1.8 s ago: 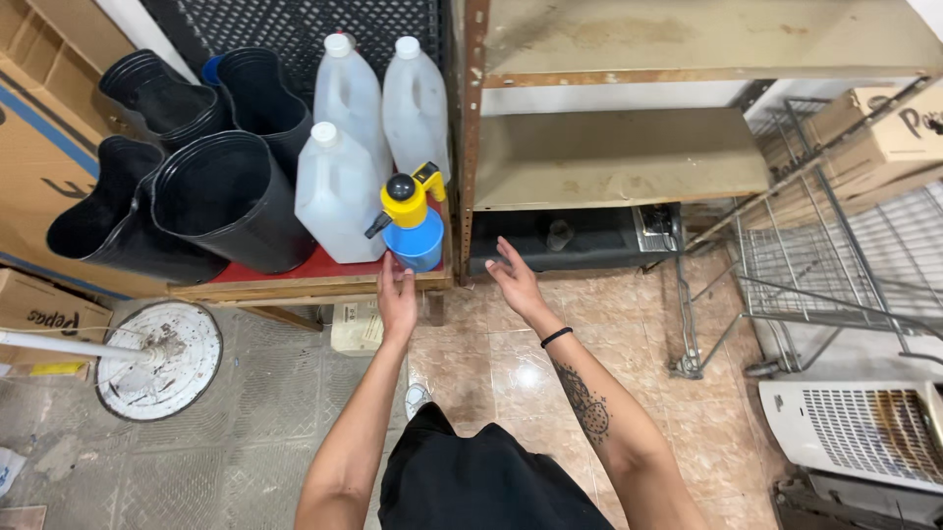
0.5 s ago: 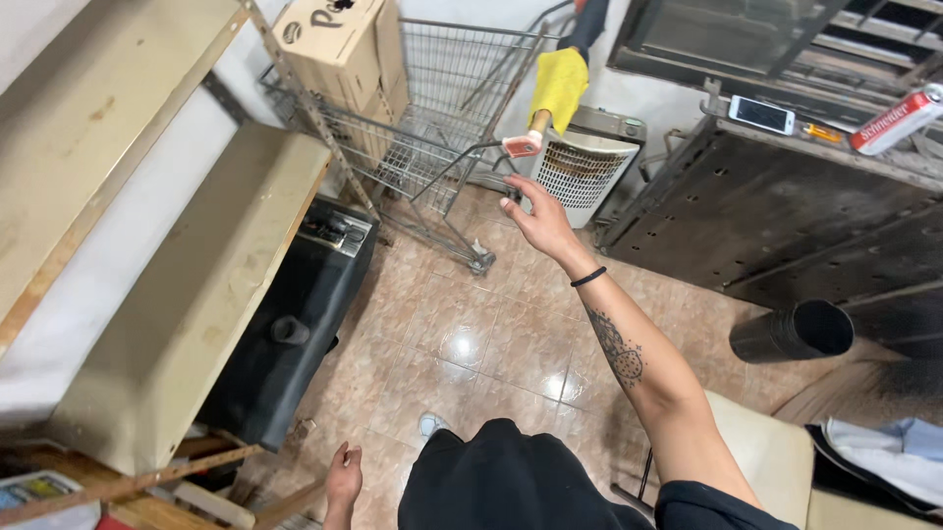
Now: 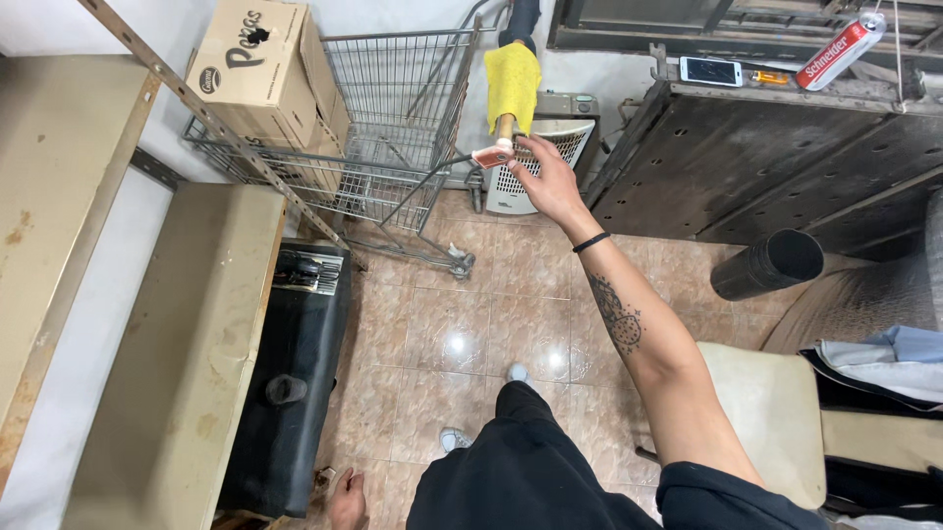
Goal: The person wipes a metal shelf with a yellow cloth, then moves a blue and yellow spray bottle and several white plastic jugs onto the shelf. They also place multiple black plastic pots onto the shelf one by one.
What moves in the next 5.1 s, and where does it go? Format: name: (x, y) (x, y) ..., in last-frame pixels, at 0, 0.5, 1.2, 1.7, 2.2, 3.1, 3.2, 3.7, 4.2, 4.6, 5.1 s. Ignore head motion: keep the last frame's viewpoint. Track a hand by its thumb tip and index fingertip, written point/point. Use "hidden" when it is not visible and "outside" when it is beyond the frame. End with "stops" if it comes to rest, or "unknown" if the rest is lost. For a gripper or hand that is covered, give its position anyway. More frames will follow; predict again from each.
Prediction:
yellow cloth: (511, 84) (505, 72) (493, 73) (312, 97) (81, 124) (33, 139) (40, 160) (41, 99) (63, 146) outside outside
left hand: (362, 462)/(353, 464) (369, 429)/(365, 431) (370, 387)/(366, 388) (347, 478)/(349, 480) outside (388, 470)/(394, 477) (390, 469)/(399, 478) (364, 482)/(369, 484) (375, 485)/(381, 489) (385, 488)/(391, 493) (379, 498)/(385, 502)
right hand: (509, 159)/(516, 136) (489, 98)/(501, 72) (496, 85)/(496, 81) (336, 108)/(323, 93) (117, 130)/(98, 113) outside (8, 207)/outside (4, 138)/outside (66, 184)/(41, 165) outside outside

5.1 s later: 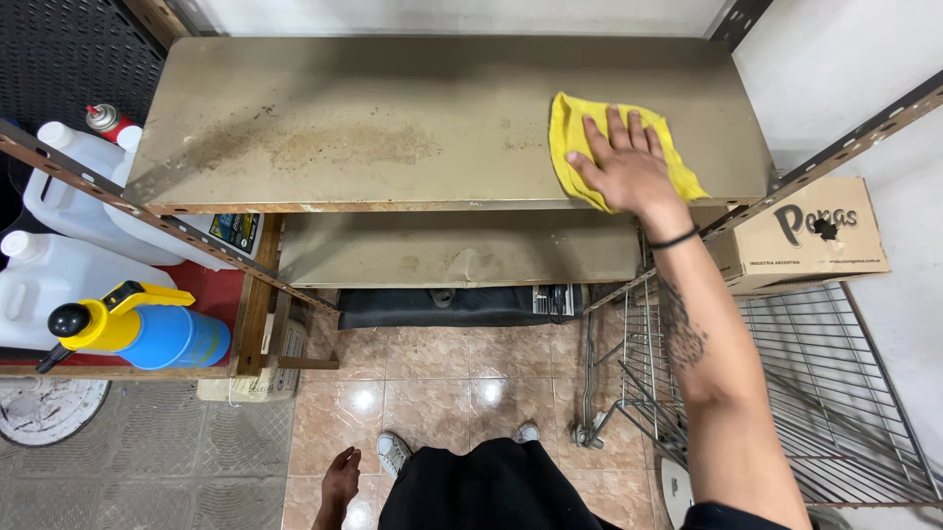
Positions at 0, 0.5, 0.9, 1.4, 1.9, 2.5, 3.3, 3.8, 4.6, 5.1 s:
yellow cloth: (619, 150) (528, 192) (507, 124) (524, 179) (435, 178) (412, 131) (355, 146) (399, 156) (341, 144) (280, 204)
left hand: (359, 444)/(356, 442) (371, 438)/(369, 434) (363, 464)/(359, 465) (351, 445)/(349, 441) (351, 476)/(350, 478) (343, 484)/(341, 485) (336, 501)/(338, 503) (330, 491)/(331, 490) (320, 507)/(322, 507) (321, 514)/(322, 515)
right hand: (569, 150)/(585, 115) (491, 216)/(487, 170) (457, 122)/(475, 87) (482, 197)/(483, 152) (391, 194)/(392, 150) (361, 142)/(373, 100) (303, 164)/(313, 120) (352, 178)/(357, 133) (289, 168)/(300, 123) (246, 242)/(230, 196)

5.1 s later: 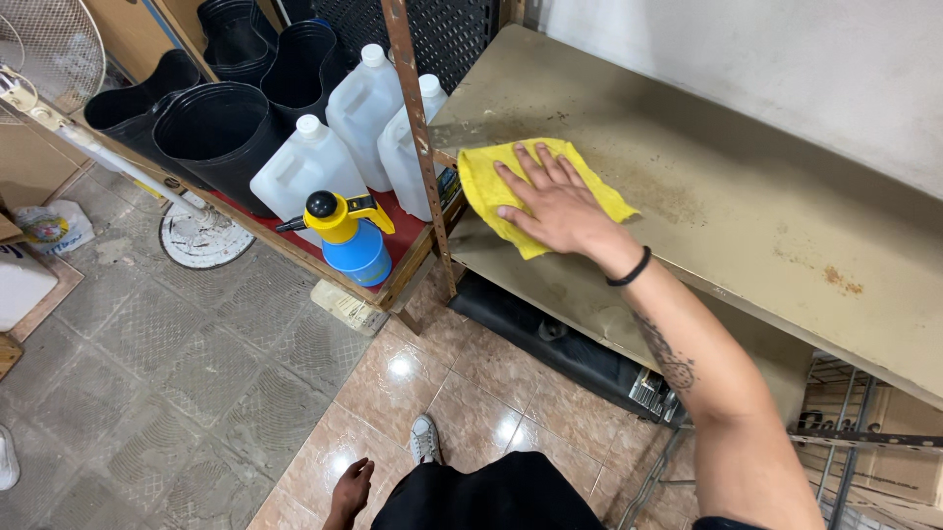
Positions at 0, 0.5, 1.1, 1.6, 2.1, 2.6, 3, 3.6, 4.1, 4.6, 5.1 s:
yellow cloth: (536, 191) (500, 109) (546, 127) (524, 179) (559, 137) (648, 200) (598, 190) (711, 189) (781, 279) (731, 273) (845, 256)
left hand: (375, 454)/(370, 455) (361, 476)/(357, 476) (367, 456)/(365, 454) (368, 466)/(363, 471) (374, 451)/(371, 451) (387, 429)/(385, 427) (396, 442)/(389, 445) (403, 422)/(398, 421) (410, 409)/(406, 407) (421, 420)/(414, 421) (421, 403)/(416, 400)
right hand: (498, 209)/(496, 164) (455, 111)/(470, 77) (502, 129)/(513, 96) (484, 200)/(481, 155) (513, 131)/(533, 99) (605, 196)/(619, 159) (554, 185)/(572, 148) (666, 166)/(698, 141) (733, 254)/(759, 227) (689, 254)/(710, 219) (802, 221)/(840, 204)

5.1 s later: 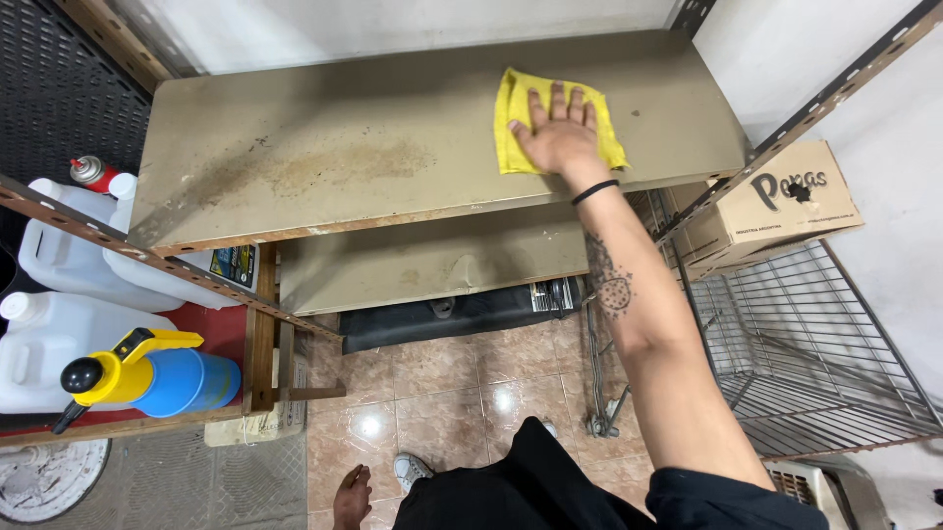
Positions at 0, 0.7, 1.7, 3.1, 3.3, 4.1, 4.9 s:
yellow cloth: (556, 125) (619, 133) (598, 168) (656, 174) (577, 224) (505, 292) (411, 290)
left hand: (366, 461)/(363, 461) (381, 465)/(376, 467) (401, 453)/(395, 457) (437, 463)/(434, 458) (430, 459)/(428, 453) (436, 448)/(432, 442) (436, 456)/(433, 450)
right hand: (509, 119)/(530, 88) (575, 122)/(595, 96) (559, 163)/(569, 130) (617, 145)/(637, 159) (570, 202)/(588, 224) (497, 305)/(499, 283) (391, 298)/(391, 271)

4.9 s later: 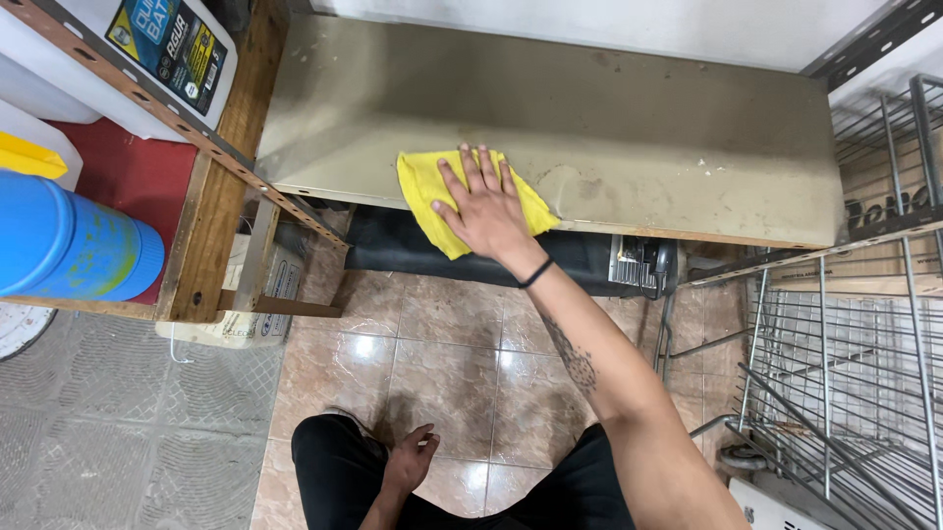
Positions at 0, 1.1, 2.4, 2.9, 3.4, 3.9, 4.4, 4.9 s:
yellow cloth: (469, 197) (501, 180) (402, 203) (334, 154) (405, 184) (371, 200) (459, 160) (557, 205)
right hand: (436, 201)/(444, 159) (458, 188)/(469, 149) (367, 237)/(366, 191) (289, 171)/(301, 128) (364, 199)/(368, 157) (336, 233)/(340, 186) (420, 162)/(436, 125) (512, 210)/(529, 173)

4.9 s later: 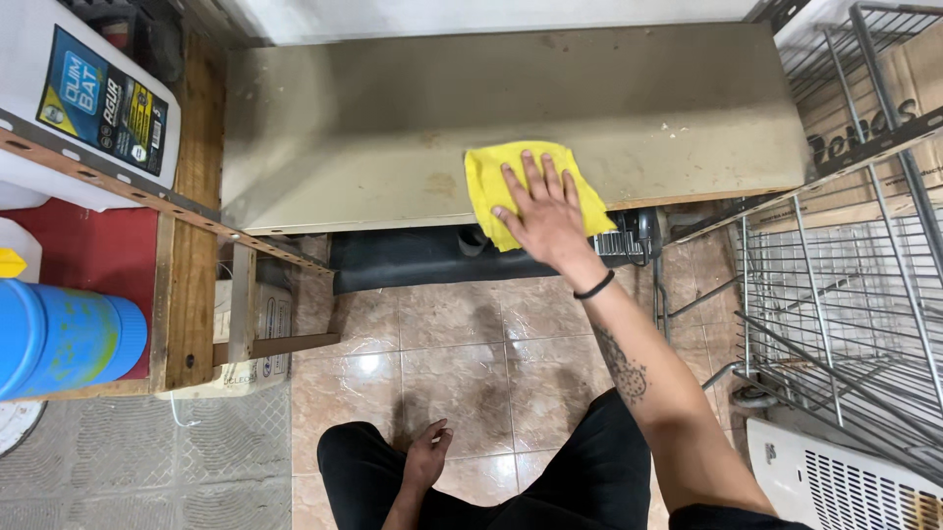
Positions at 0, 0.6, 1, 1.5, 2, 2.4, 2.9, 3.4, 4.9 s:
yellow cloth: (533, 191) (512, 201) (539, 151) (604, 190) (566, 186) (679, 154) (632, 189) (677, 135) (675, 141)
left hand: (452, 427)/(449, 415) (458, 426)/(454, 415) (462, 422)/(459, 412) (463, 421)/(461, 411) (467, 421)/(464, 411) (470, 422)/(467, 412) (474, 421)/(471, 411) (480, 420)/(476, 411) (482, 415)/(478, 405)
right hand: (490, 205)/(499, 164) (482, 233)/(487, 188) (500, 152)/(515, 117) (566, 199)/(575, 165) (534, 196)/(546, 157) (634, 150)/(654, 121) (599, 204)/(605, 169) (636, 134)/(657, 103) (631, 138)/(652, 105)

